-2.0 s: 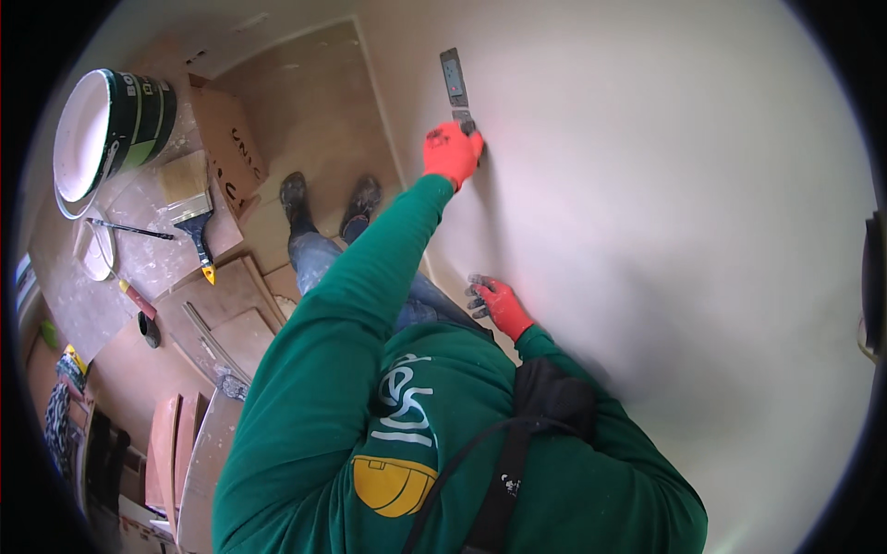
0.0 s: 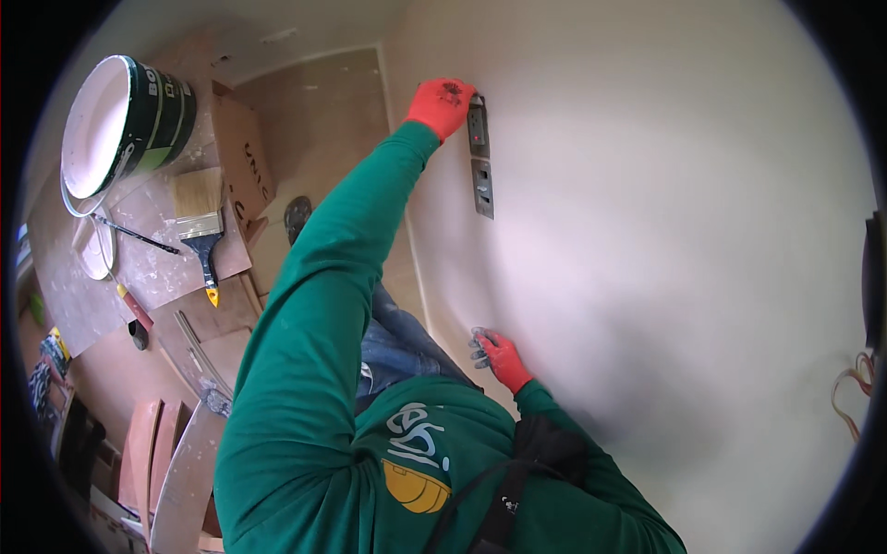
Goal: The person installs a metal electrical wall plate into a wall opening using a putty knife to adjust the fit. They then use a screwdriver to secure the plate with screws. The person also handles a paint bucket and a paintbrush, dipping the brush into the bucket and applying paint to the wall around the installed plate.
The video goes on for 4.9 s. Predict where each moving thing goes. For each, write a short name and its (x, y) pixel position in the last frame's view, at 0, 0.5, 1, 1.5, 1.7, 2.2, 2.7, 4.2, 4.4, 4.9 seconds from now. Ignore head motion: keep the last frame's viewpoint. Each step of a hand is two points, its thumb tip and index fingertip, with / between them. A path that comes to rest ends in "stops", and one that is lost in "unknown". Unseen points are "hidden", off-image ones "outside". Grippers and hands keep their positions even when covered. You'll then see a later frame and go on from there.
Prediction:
dark gray sanding pad: (475, 100) hidden hidden hidden hidden (291, 233) (167, 270) stops
left hand: (464, 98)/(465, 91) (462, 93)/(461, 96) (468, 99)/(466, 96) (471, 96)/(462, 102) (469, 88)/(460, 94) (280, 236)/(281, 224) (142, 279)/(136, 283) (103, 278)/(97, 300) stops
right hand: (481, 339)/(475, 334) (476, 334)/(471, 328) (475, 332)/(469, 327) (475, 331)/(470, 327) (473, 328)/(468, 325) (462, 300)/(457, 298) (193, 266)/(207, 236) unknown

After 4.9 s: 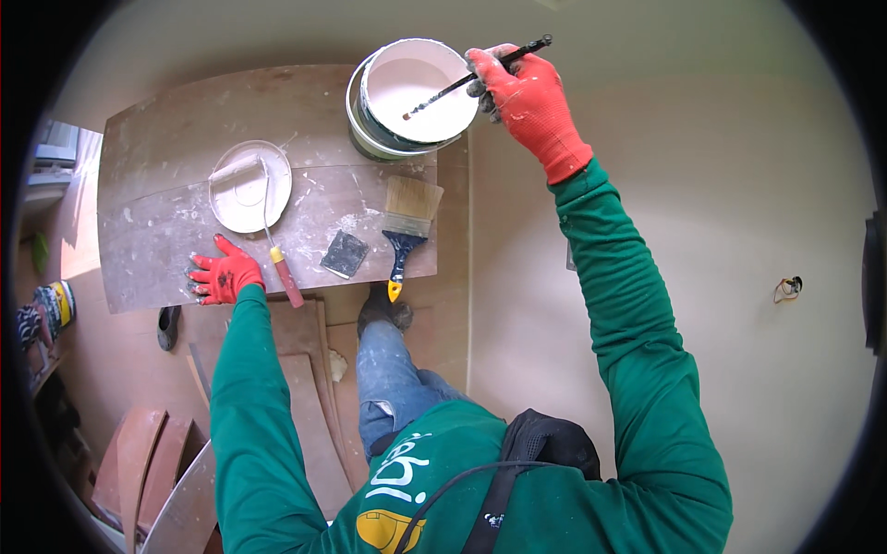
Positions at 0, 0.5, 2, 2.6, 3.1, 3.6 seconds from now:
thin black artist paintbrush: (475, 75) (524, 90) (598, 246) (599, 228) (596, 232) (599, 205)
right hand: (482, 56)/(483, 72) (574, 74)/(545, 79) (597, 249)/(600, 243) (598, 234)/(600, 230) (596, 232)/(599, 228) (598, 210)/(602, 207)

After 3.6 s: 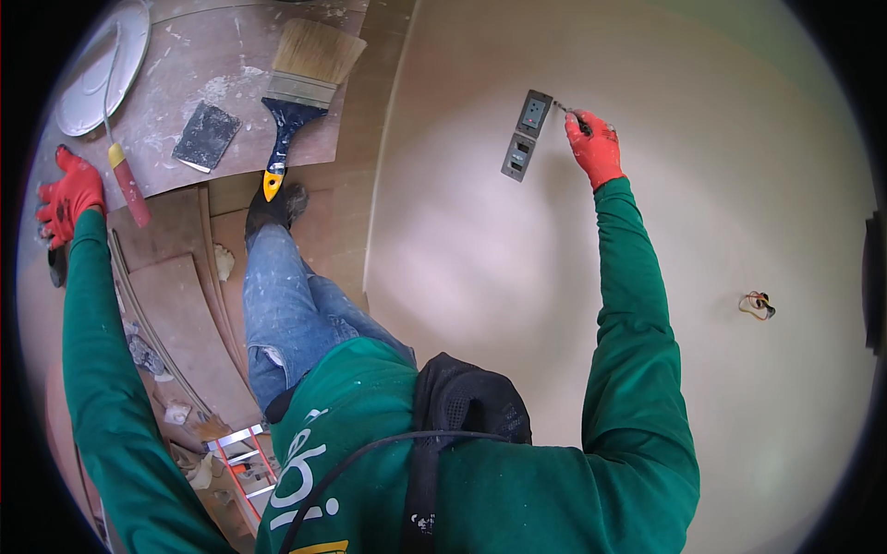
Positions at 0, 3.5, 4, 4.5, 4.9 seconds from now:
thin black artist paintbrush: (572, 115) (541, 177) (541, 175) (644, 126) hidden
right hand: (568, 121)/(572, 118) (540, 181)/(545, 177) (540, 182)/(543, 177) (674, 136)/(659, 138) unknown

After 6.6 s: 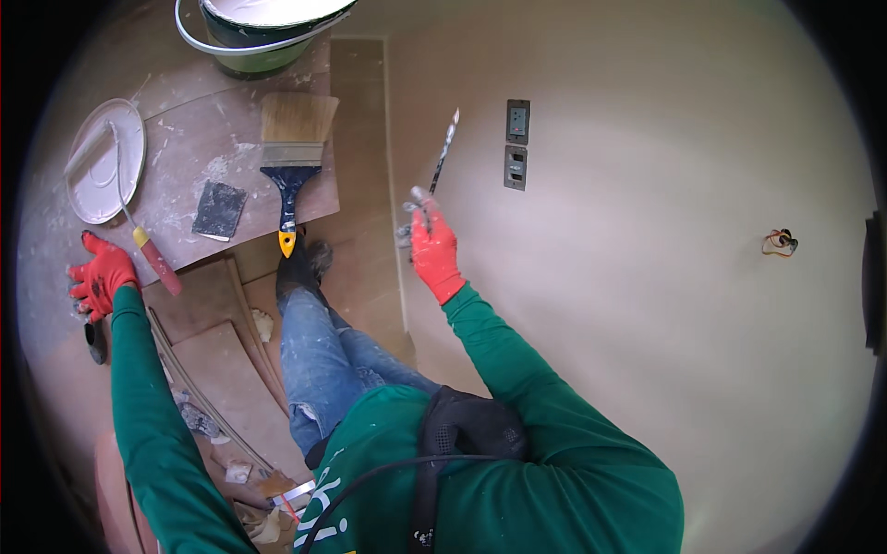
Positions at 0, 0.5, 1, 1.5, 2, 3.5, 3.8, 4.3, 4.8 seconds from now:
thin black artist paintbrush: (437, 175) (451, 156) (443, 85) (465, 65) (474, 65) (466, 72) (455, 76) (463, 76) (446, 86)
left hand: (85, 233)/(65, 274) (86, 235)/(67, 275) (82, 256)/(65, 293) (78, 264)/(64, 300) stops
right hand: (411, 221)/(419, 194) (444, 165)/(435, 162) (435, 80)/(425, 81) (469, 59)/(462, 53) (479, 61)/(473, 58) (469, 68)/(462, 66) (459, 69)/(450, 68) (465, 71)/(457, 75) (445, 81)/(445, 86)

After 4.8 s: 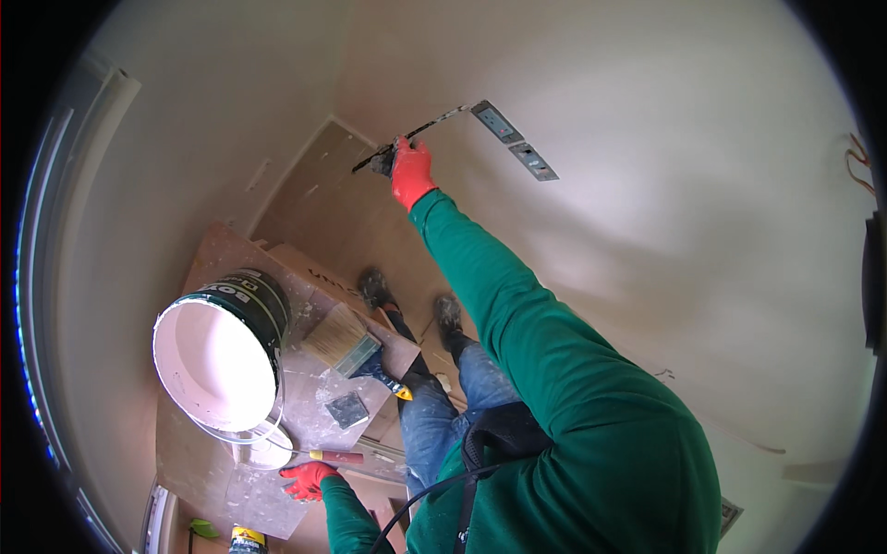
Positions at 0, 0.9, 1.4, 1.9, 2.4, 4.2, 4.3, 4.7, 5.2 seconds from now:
thin black artist paintbrush: (407, 137) (412, 152) (419, 156) (456, 185) (375, 273) (493, 236) (489, 226) (471, 195) (472, 185)
right hand: (401, 138)/(408, 135) (407, 150)/(414, 150) (414, 162)/(423, 163) (446, 198)/(454, 198) (482, 269)/(442, 265) (491, 248)/(480, 246) (485, 237)/(478, 235) (463, 199)/(463, 197) (468, 183)/(470, 180)

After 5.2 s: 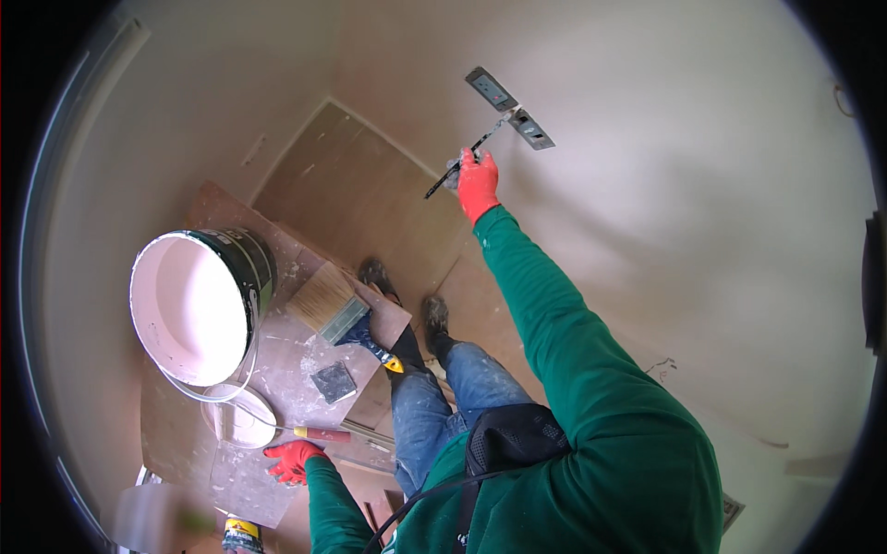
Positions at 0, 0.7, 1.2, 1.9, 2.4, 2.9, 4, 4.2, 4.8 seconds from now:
right hand: (464, 150)/(466, 149) (476, 143)/(474, 146) (458, 148)/(457, 151) (466, 152)/(465, 155) (467, 155)/(464, 160) (470, 150)/(467, 155) (466, 162)/(466, 164) (464, 167)/(463, 168) (468, 157)/(460, 157)

